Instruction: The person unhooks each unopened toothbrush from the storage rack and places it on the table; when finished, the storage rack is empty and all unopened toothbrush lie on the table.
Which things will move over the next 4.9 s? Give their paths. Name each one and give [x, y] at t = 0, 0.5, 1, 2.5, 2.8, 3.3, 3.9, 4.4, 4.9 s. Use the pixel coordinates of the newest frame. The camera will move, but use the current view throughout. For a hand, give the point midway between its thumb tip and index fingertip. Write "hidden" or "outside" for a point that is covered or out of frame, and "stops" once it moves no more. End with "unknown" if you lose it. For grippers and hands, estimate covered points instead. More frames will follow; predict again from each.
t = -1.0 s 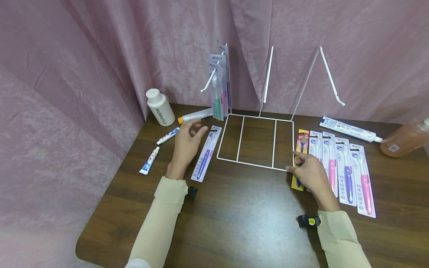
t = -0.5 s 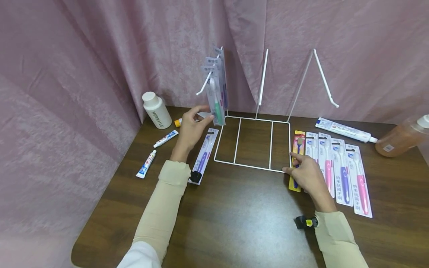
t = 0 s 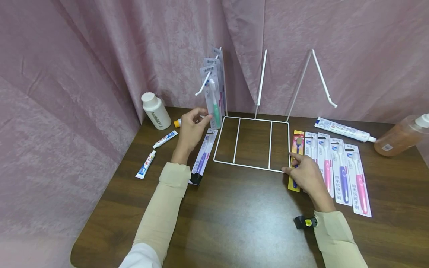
packaged green toothbrush: [213, 98] [214, 100] [217, 101] [189, 145] [189, 147] [193, 153] [195, 155] stops
left hand: [209, 116] [208, 117] [210, 118] [183, 153] [183, 152] [187, 156] [189, 158] [190, 159] [191, 151]

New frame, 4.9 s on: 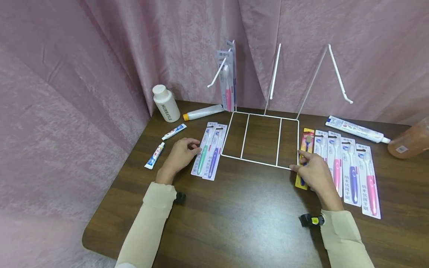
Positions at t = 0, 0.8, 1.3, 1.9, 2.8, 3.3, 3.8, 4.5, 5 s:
packaged pink toothbrush: [227, 81] [227, 81] [226, 84] [238, 101] [201, 133] [196, 143] stops
left hand: [199, 145] [220, 97] [221, 101] [224, 112] [194, 139] [189, 144] [188, 148] [188, 149] [190, 144]

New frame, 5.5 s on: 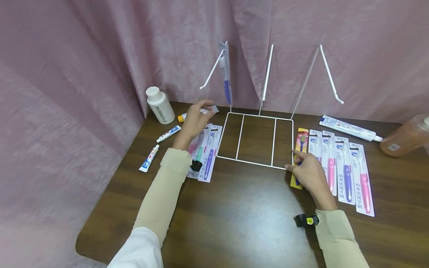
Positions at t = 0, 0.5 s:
left hand: [212, 108] [221, 87]

